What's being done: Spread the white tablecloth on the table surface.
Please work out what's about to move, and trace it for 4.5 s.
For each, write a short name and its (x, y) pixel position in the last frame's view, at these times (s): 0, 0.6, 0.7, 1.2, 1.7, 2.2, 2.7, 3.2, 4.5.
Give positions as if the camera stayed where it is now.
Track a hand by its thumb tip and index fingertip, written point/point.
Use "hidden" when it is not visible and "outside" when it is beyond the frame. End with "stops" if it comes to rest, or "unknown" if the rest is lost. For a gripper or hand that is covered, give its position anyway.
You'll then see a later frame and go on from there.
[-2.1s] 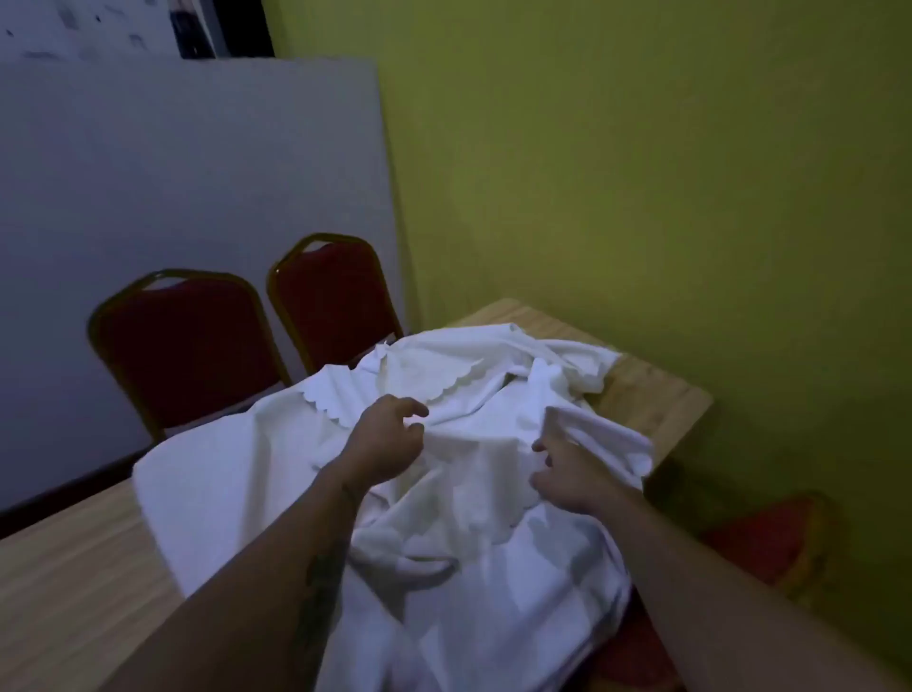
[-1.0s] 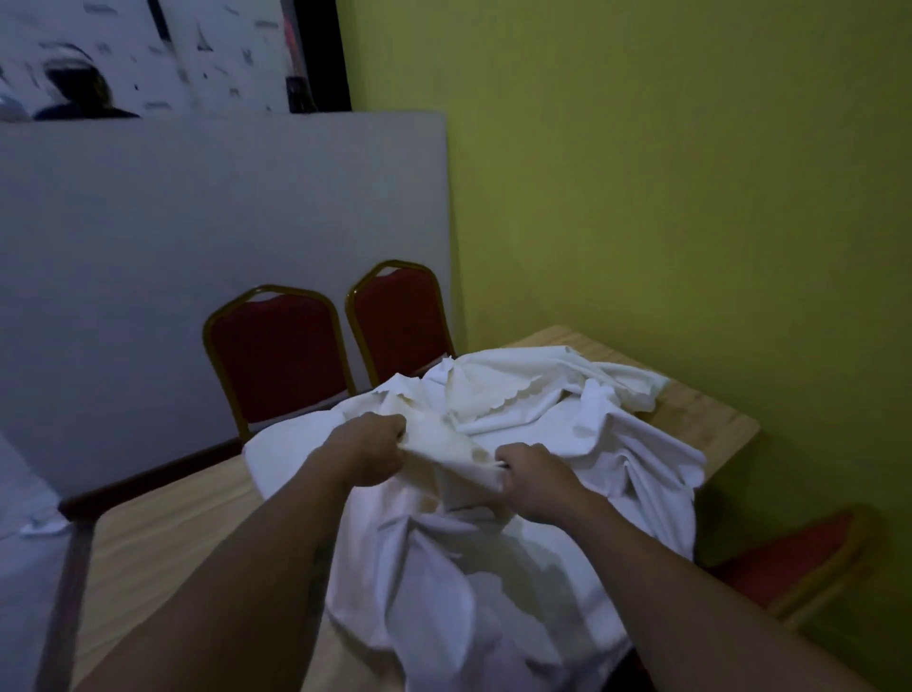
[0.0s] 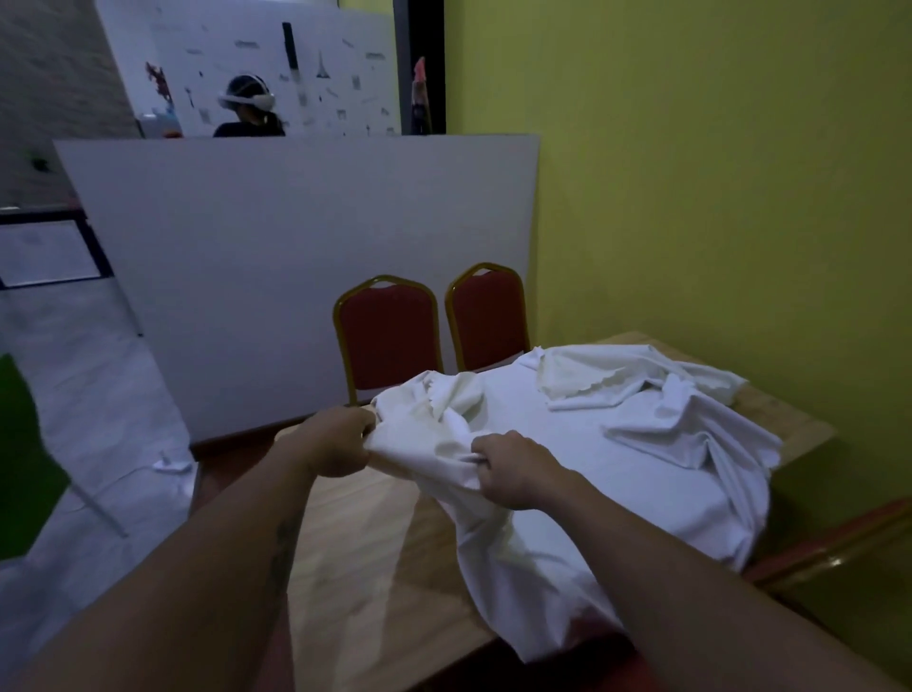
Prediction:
white tablecloth: (584, 464) (481, 504) (477, 518) (491, 511) (491, 511) (478, 483) (456, 481) (390, 474) (417, 495)
left hand: (365, 454)/(369, 448) (138, 594)/(170, 579) (111, 630)/(141, 611) (105, 599)/(128, 596) (229, 500)/(249, 499) (325, 439)/(347, 423) (337, 440)/(360, 427) (223, 430)/(219, 426) (425, 435)/(438, 441)
right hand: (484, 468)/(492, 473) (275, 593)/(277, 600) (229, 600)/(249, 602) (248, 587)/(261, 568) (331, 517)/(342, 499) (302, 476)/(333, 474) (298, 456)/(309, 449) (221, 478)/(232, 461) (509, 521)/(500, 512)

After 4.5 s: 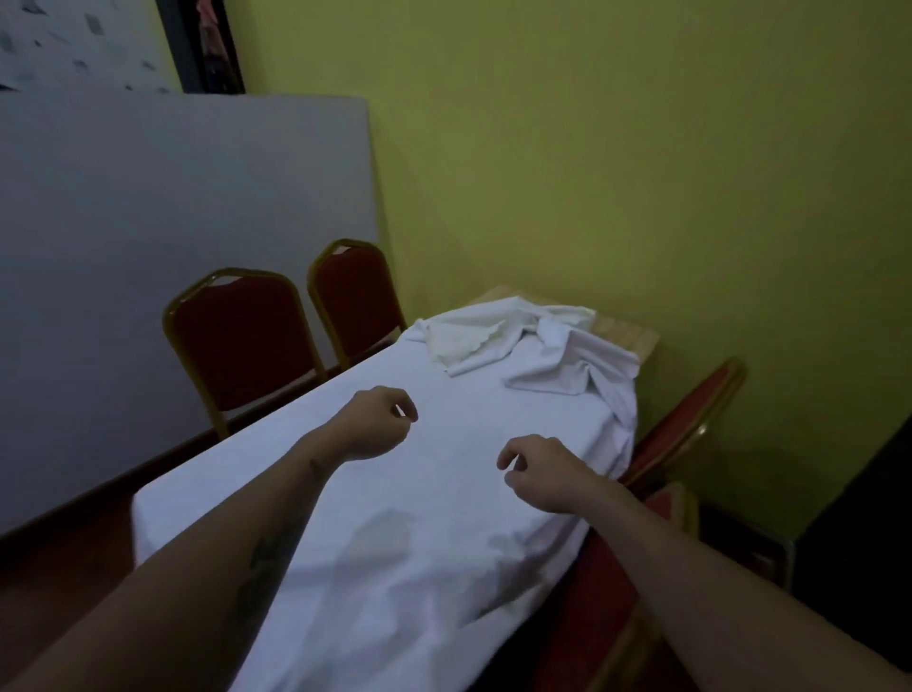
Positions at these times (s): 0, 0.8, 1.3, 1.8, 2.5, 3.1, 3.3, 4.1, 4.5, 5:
white tablecloth: (413, 485) (535, 373) (542, 354) (607, 330) (572, 343) (564, 347) (565, 343) (601, 327) (573, 348) (542, 342)
left hand: (401, 421)/(418, 422) (594, 333)/(579, 320) (594, 316)/(604, 317) (654, 301)/(658, 292) (626, 324)/(620, 327) (610, 301)/(596, 292) (614, 309)/(593, 292) (556, 214)/(553, 213) (549, 307)/(537, 314) (589, 324)/(569, 322)
right hand: (513, 474)/(499, 470) (684, 343)/(665, 345) (664, 323)/(649, 324) (648, 297)/(645, 288) (708, 293)/(701, 298) (657, 319)/(642, 324) (651, 329)/(640, 336) (654, 321)/(645, 322) (678, 334)/(657, 332) (650, 311)/(636, 311)

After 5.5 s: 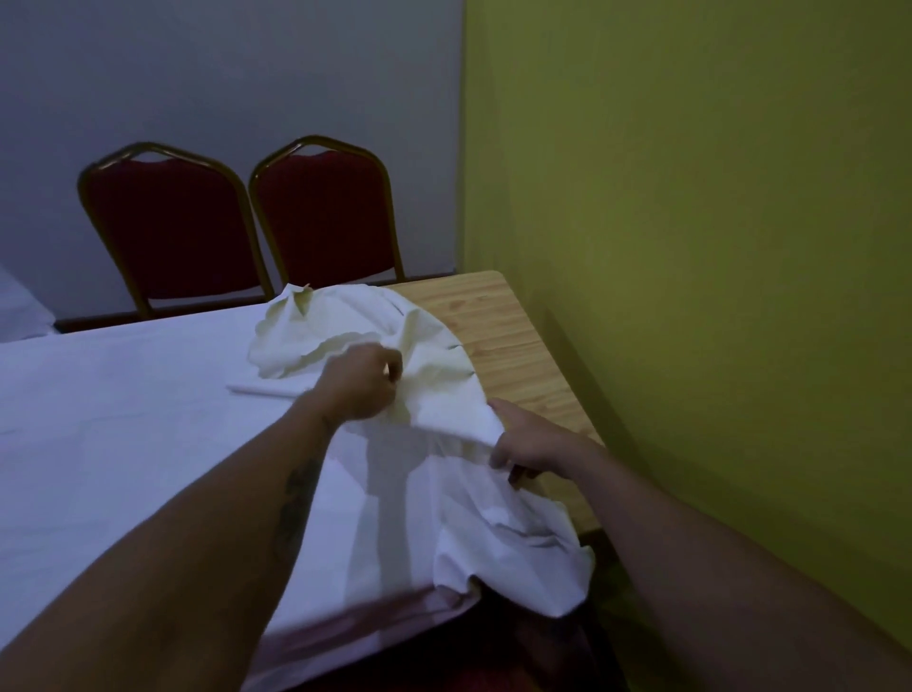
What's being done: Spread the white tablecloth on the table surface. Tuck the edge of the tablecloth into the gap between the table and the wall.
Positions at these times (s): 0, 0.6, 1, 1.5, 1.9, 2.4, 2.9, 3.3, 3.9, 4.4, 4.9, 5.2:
white tablecloth: (221, 435) (370, 470) (285, 424) (279, 437) (308, 433) (281, 442) (281, 414) (456, 340) (453, 356) (460, 358) (371, 358) (393, 378)
left hand: (384, 379)/(396, 383) (452, 323)/(449, 314) (494, 354)/(496, 357) (471, 394)/(469, 355) (410, 380)/(412, 376) (395, 337)/(401, 341) (374, 345)/(365, 330) (450, 215)/(439, 208) (464, 269)/(463, 260) (471, 290)/(472, 261) (485, 322)/(487, 298) (496, 330)/(494, 317)
right hand: (494, 458)/(479, 412) (624, 390)/(616, 389) (643, 411)/(640, 391) (620, 324)/(616, 331) (630, 306)/(622, 307) (470, 384)/(462, 337) (456, 324)/(457, 329) (543, 235)/(546, 239) (533, 261)/(535, 255) (550, 295)/(547, 287) (523, 309)/(525, 309) (538, 347)/(541, 355)

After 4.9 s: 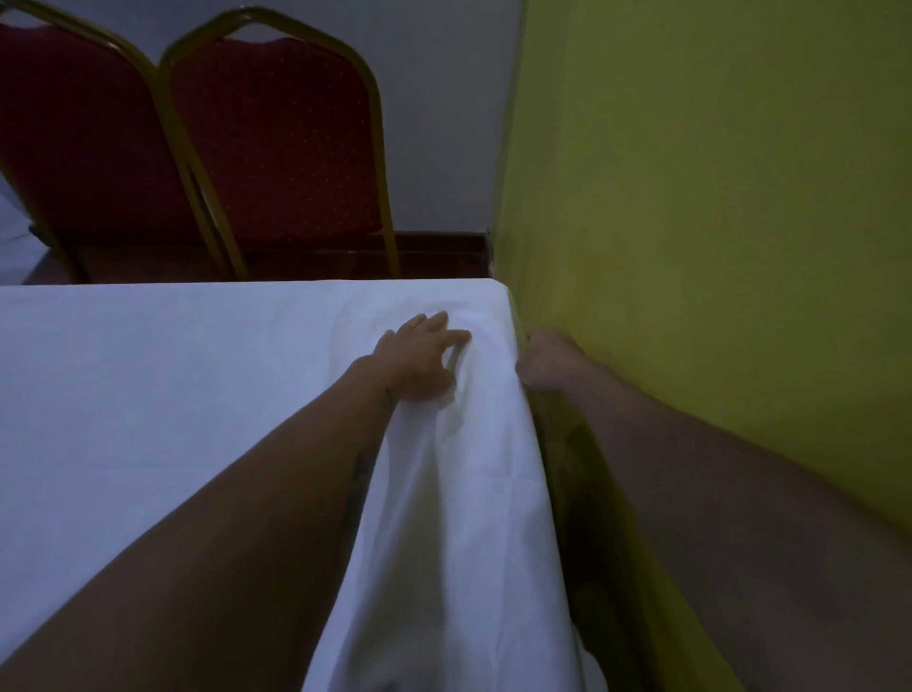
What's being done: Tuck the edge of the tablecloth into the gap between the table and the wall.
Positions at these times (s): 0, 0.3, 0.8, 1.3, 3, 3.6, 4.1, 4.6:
white tablecloth: (221, 428) (246, 474) (179, 616) outside (283, 663) (332, 628) (370, 617) (343, 650)
left hand: (452, 374)/(468, 330) (452, 412)/(460, 379) (405, 617)/(421, 553) outside outside outside outside outside
right hand: (523, 361)/(531, 355) (532, 434)/(537, 439) outside outside outside outside outside outside

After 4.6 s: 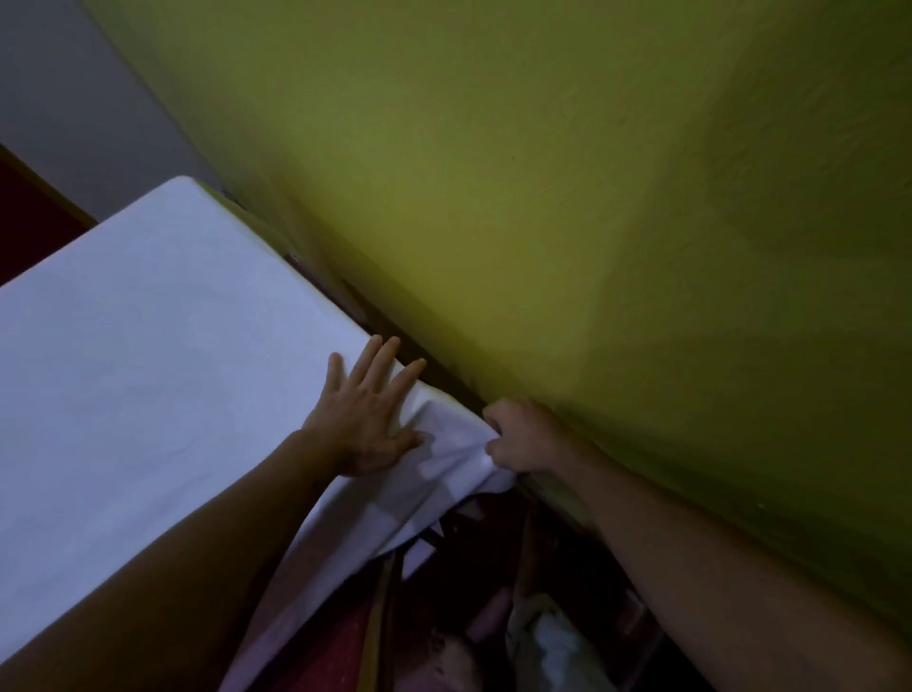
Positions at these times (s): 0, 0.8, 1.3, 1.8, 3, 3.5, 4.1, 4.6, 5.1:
white tablecloth: (171, 385) (166, 396) (122, 355) (193, 328) (195, 368) (191, 374) (187, 378) (166, 400) (103, 421)
left hand: (425, 427)/(418, 355) (443, 357)/(432, 365) (363, 325)/(363, 330) (371, 319)/(378, 330) (451, 391)/(440, 386) (448, 413)/(452, 389) (453, 409)/(457, 402) (426, 374)/(446, 380) (116, 278)/(155, 277)
right hand: (498, 449)/(504, 438) (473, 410)/(482, 414) (436, 386)/(430, 387) (451, 383)/(456, 383) (490, 451)/(507, 402) (498, 422)/(497, 426) (504, 444)/(516, 431) (489, 432)/(502, 440) (334, 280)/(335, 271)

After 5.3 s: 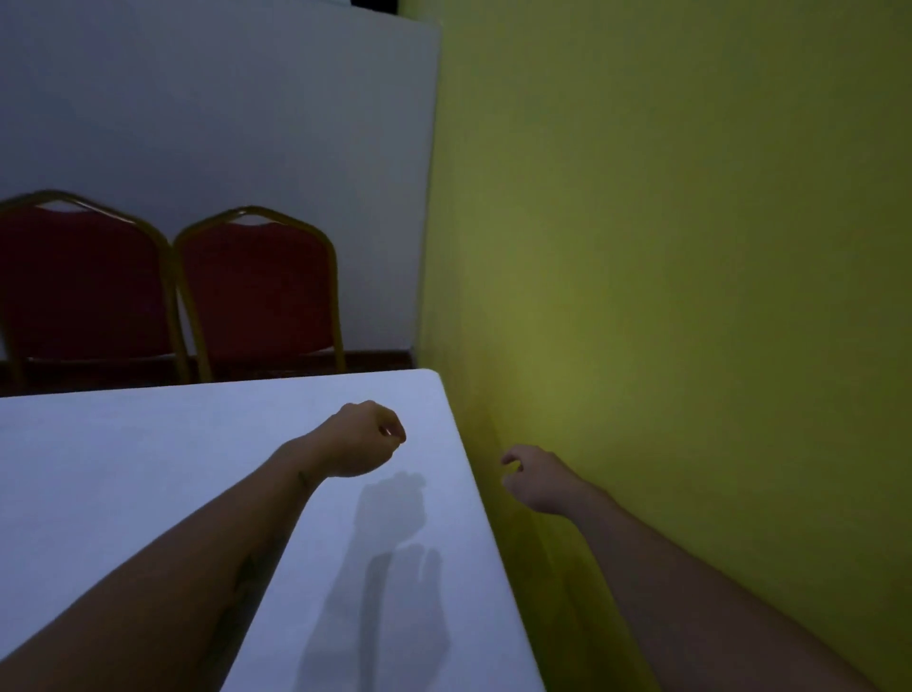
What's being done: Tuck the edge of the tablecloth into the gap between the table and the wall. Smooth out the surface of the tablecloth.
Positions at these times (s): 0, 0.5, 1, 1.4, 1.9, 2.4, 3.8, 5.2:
white tablecloth: (200, 478) (200, 478) (346, 399) (349, 396) (361, 398) (349, 405) (360, 445) (360, 445)
left hand: (391, 438)/(405, 442) (420, 381)/(419, 369) (439, 374)/(421, 384) (441, 377)/(422, 382) (440, 367)/(441, 368) (433, 368)/(439, 368) (400, 370)/(409, 366) unknown
right hand: (507, 480)/(503, 464) (464, 401)/(461, 390) (441, 394)/(436, 400) (453, 387)/(457, 386) (438, 381)/(441, 389) (447, 415)/(446, 418) (467, 401)/(472, 400) outside

